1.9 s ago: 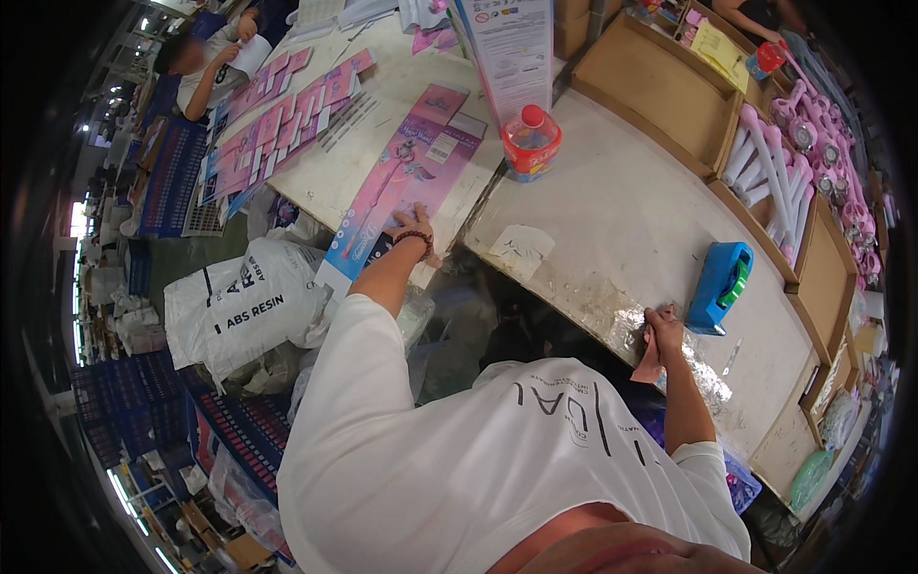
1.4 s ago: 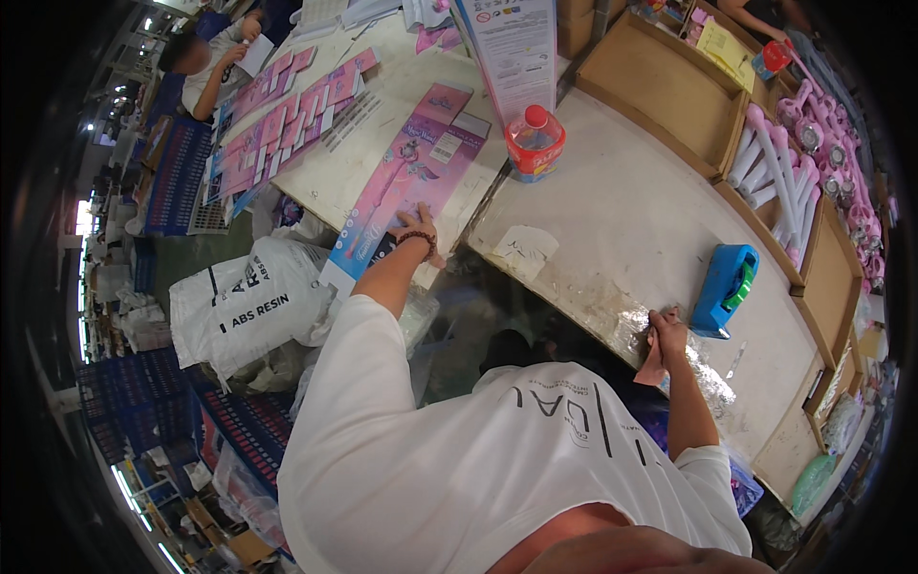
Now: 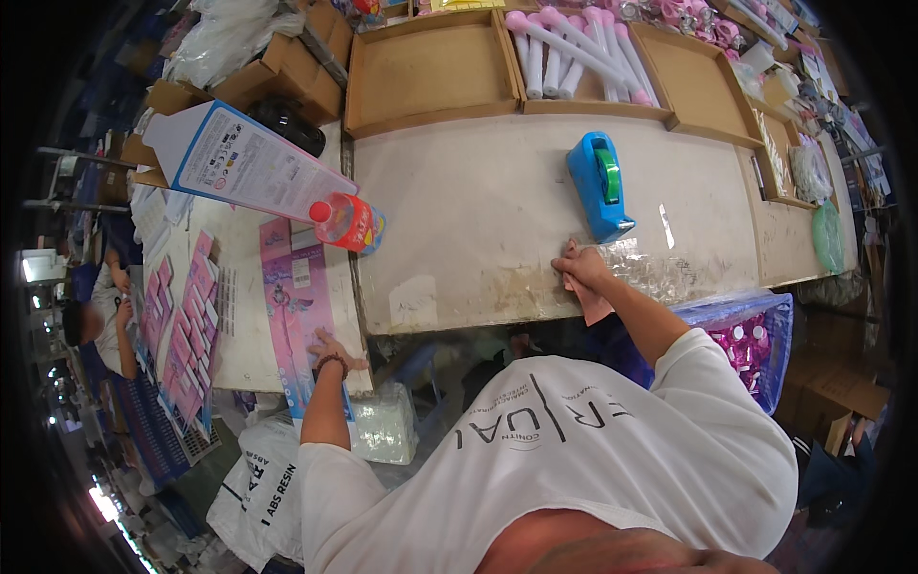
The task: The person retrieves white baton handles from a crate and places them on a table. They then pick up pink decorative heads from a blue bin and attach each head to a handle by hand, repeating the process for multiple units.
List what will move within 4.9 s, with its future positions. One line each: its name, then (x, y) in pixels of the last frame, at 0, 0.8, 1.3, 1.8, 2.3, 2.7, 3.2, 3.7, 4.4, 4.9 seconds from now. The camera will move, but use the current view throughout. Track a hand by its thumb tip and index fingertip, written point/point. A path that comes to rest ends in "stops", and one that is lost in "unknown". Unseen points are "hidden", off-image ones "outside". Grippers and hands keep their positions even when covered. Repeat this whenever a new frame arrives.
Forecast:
salmon-pink cloth: (591, 301) (592, 299) (593, 292) (577, 343) (468, 356) (427, 428) (453, 366) (455, 391) (341, 538) outside
left hand: (366, 360)/(313, 333) (368, 360)/(314, 328) (374, 357)/(322, 323) (445, 401)/(435, 387) (460, 512)/(460, 510) (541, 476)/(540, 473) (527, 509)/(527, 505) (493, 524)/(492, 521) outside outside
right hand: (556, 263)/(569, 275) (558, 260)/(567, 267) (563, 251)/(572, 261) (543, 309)/(560, 324) (420, 359)/(443, 351) (408, 441)/(422, 434) (436, 379)/(434, 372) (452, 397)/(449, 390) (332, 550)/(330, 542) outside

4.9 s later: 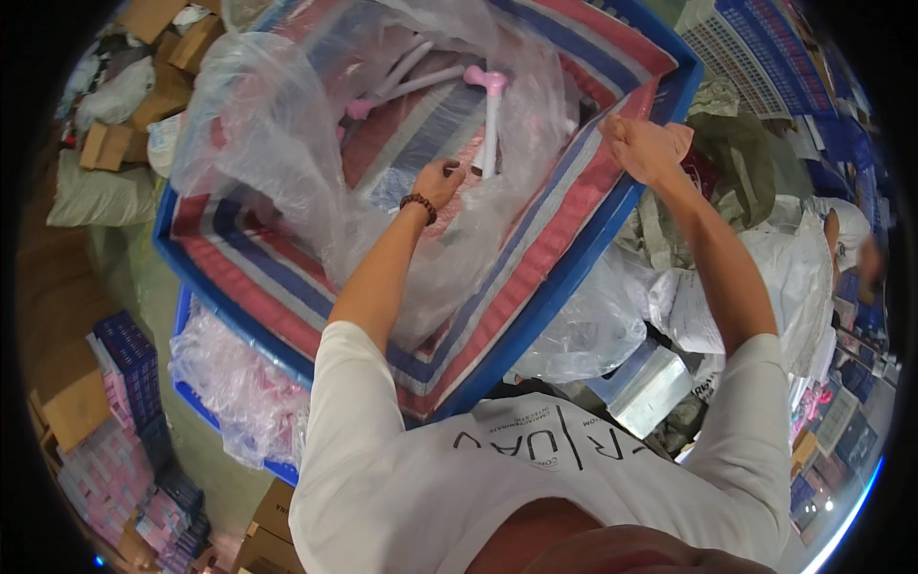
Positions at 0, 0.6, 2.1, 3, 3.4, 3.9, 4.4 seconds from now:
salmon-pink cloth: (677, 139) (676, 133) (678, 136) (663, 162) (664, 173) (662, 165) (663, 161)
bunch of pink-tipped white baton handles: (492, 122) (492, 122) (488, 172) (398, 192) (446, 145) (497, 121) (516, 120)
left hand: (458, 175)/(450, 164) (502, 159)/(481, 148) (485, 247)/(479, 243) (422, 197)/(417, 181) (460, 170)/(450, 169) (503, 161)/(496, 158) (518, 163)/(511, 158)
right hand: (608, 135)/(615, 143) (625, 147)/(629, 152) (617, 130)/(622, 137) (592, 136)/(590, 142) (591, 151)/(592, 156) (595, 163)/(604, 181) (594, 167)/(606, 181)

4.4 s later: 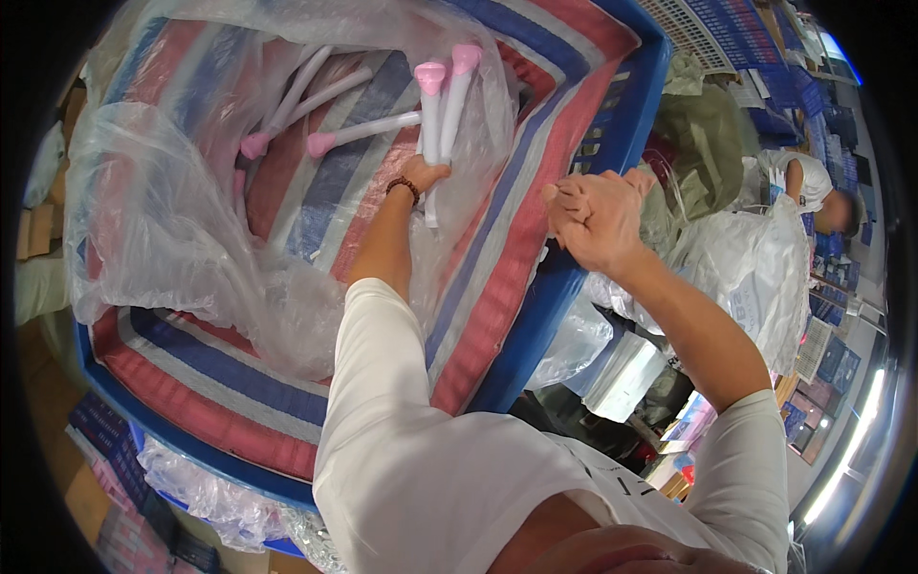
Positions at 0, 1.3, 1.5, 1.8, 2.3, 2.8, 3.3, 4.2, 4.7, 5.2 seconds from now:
salmon-pink cloth: (638, 181) (578, 458) (532, 502) (523, 519) (574, 540) (567, 551) (567, 554) (588, 504) (599, 472) (669, 300)
bunch of pink-tipped white baton handles: (438, 129) (661, 513) (642, 492) (655, 512) (664, 520) (660, 498) (656, 497) (657, 496) (657, 496) hidden
left hand: (447, 172)/(438, 165) (591, 540)/(604, 510) (585, 514)/(594, 492) (609, 520)/(617, 506) (642, 513)/(643, 505) (647, 489)/(652, 478) (646, 487)/(656, 478) (540, 474)/(534, 461) (468, 470)/(456, 456) (493, 528)/(484, 508)
right hand: (548, 197)/(565, 212) (590, 452)/(580, 453) (558, 485)/(544, 487) (551, 505)/(543, 505) (583, 537)/(578, 539) (571, 543)/(567, 547) (573, 545)/(568, 548) (563, 526)/(561, 527) (598, 469)/(596, 470) (697, 268)/(695, 246)

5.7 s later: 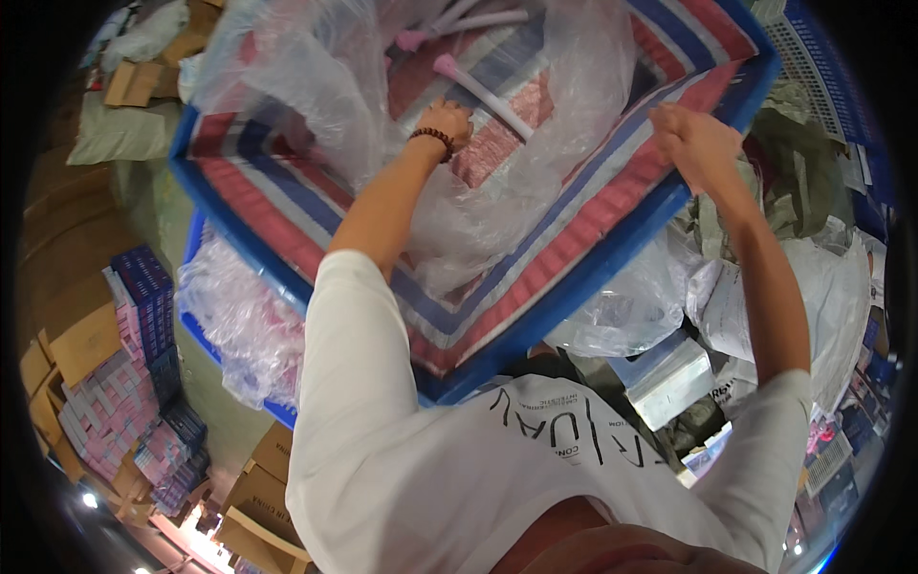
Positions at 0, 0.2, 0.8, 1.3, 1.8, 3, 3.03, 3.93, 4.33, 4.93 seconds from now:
salmon-pink cloth: (729, 148) hidden hidden hidden hidden hidden hidden (698, 192) (689, 170) (617, 423)
bunch of pink-tipped white baton handles: hidden hidden (365, 131) (371, 171) (398, 101) (401, 106) (403, 106) (477, 96) (467, 52) (555, 542)
left hand: (471, 126)/(465, 116) (447, 165)/(441, 157) (354, 129)/(343, 133) (377, 168)/(362, 184) (399, 123)/(378, 111) (400, 129)/(390, 121) (402, 128)/(392, 122) (496, 112)/(482, 110) (479, 88)/(475, 68) (530, 518)/(544, 490)
right hand: (665, 122)/(660, 124) (668, 125)/(663, 127) (676, 134)/(678, 142) (668, 127)/(674, 136) (665, 128)/(676, 140) (677, 134)/(689, 142) (677, 134)/(688, 143) (671, 124)/(675, 138) (676, 91)/(670, 112) (629, 409)/(625, 409)

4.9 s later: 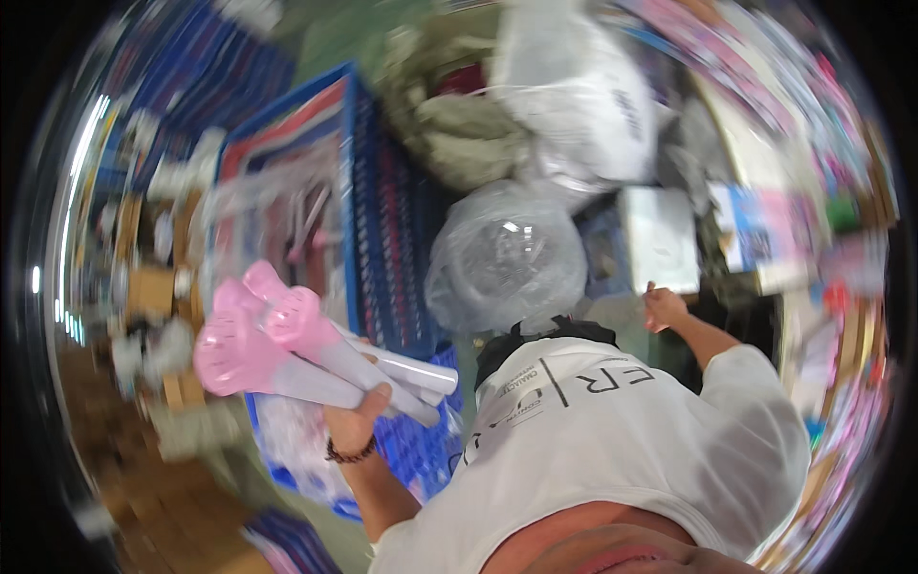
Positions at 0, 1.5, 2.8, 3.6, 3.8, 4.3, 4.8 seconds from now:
salmon-pink cloth: (653, 321) (706, 501) (751, 481) (765, 460) (772, 442) (784, 427) (797, 422)
bunch of pink-tipped white baton handles: (323, 359) (795, 409) (828, 339) (830, 354) (832, 346) stops
single pink-tipped white baton handle: hidden hidden hidden (820, 370) (818, 363) (826, 340) (806, 314)
left hand: (381, 392)/(360, 358) (759, 408)/(769, 398) (822, 338)/(819, 323) (808, 373)/(811, 353) (808, 363)/(809, 349) (817, 349)/(815, 336) (797, 319)/(799, 301)
right hand: (642, 300)/(646, 305) (722, 496)/(713, 499) (763, 473)/(755, 480) (775, 450)/(768, 457) (782, 435)/(773, 444) (794, 440)/(794, 430) (807, 437)/(807, 426)

